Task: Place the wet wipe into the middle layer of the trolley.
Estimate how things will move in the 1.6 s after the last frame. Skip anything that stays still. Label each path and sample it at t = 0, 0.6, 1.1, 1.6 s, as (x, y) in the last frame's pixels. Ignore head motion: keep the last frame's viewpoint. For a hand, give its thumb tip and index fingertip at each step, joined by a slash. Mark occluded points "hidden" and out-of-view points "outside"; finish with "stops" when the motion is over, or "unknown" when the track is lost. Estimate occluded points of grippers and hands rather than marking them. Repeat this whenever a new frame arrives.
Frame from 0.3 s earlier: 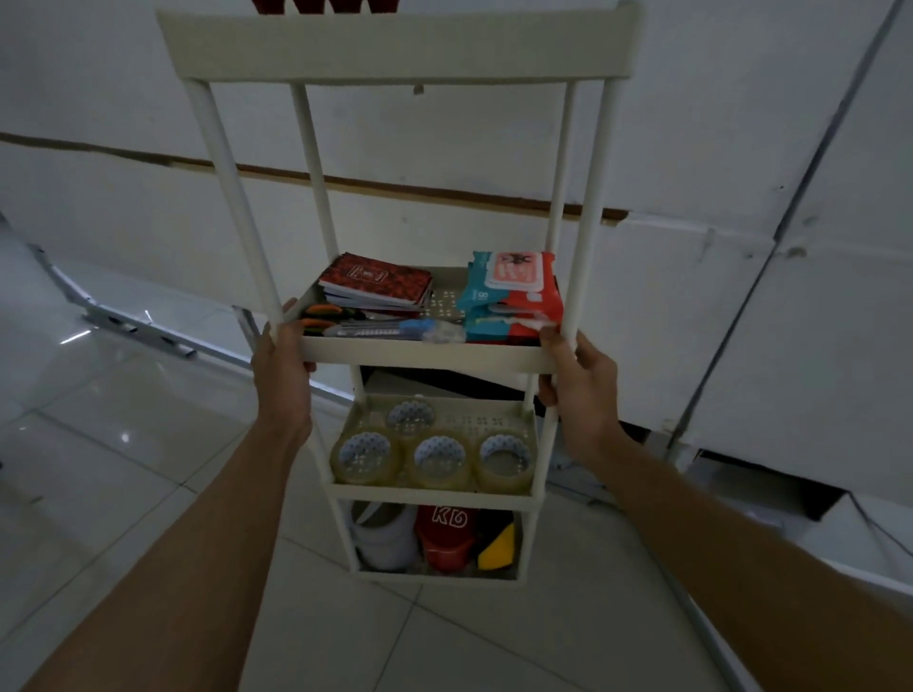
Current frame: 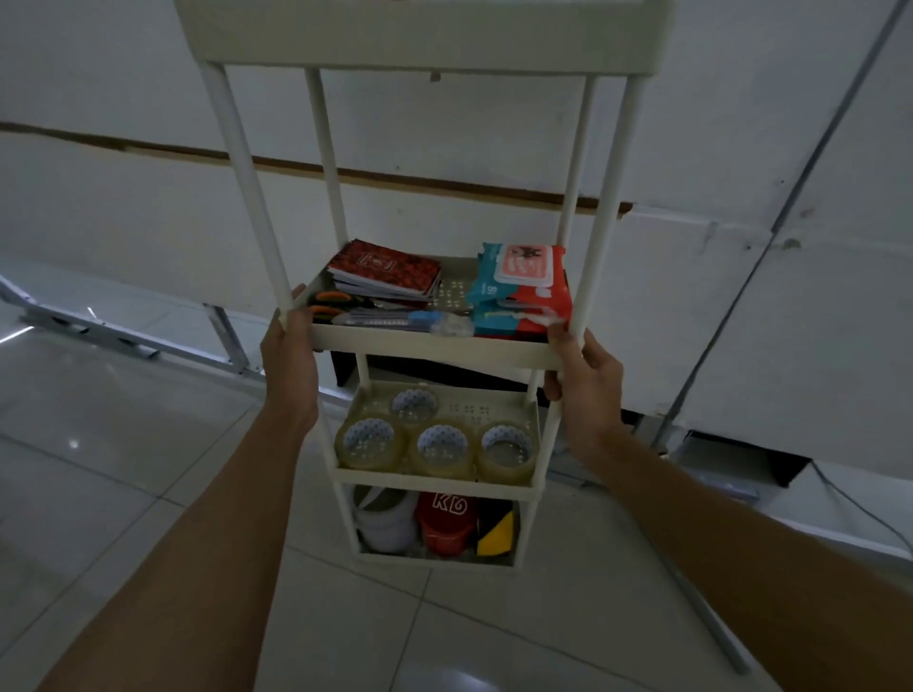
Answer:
white four-tier trolley: (435, 328) (425, 299) stops
left hand: (304, 308)/(308, 285) (311, 295)/(314, 273) (320, 288)/(325, 262) (319, 286)/(325, 270)
right hand: (555, 326)/(549, 317) (537, 322)/(527, 329) (531, 325)/(525, 326) (528, 323)/(523, 323)

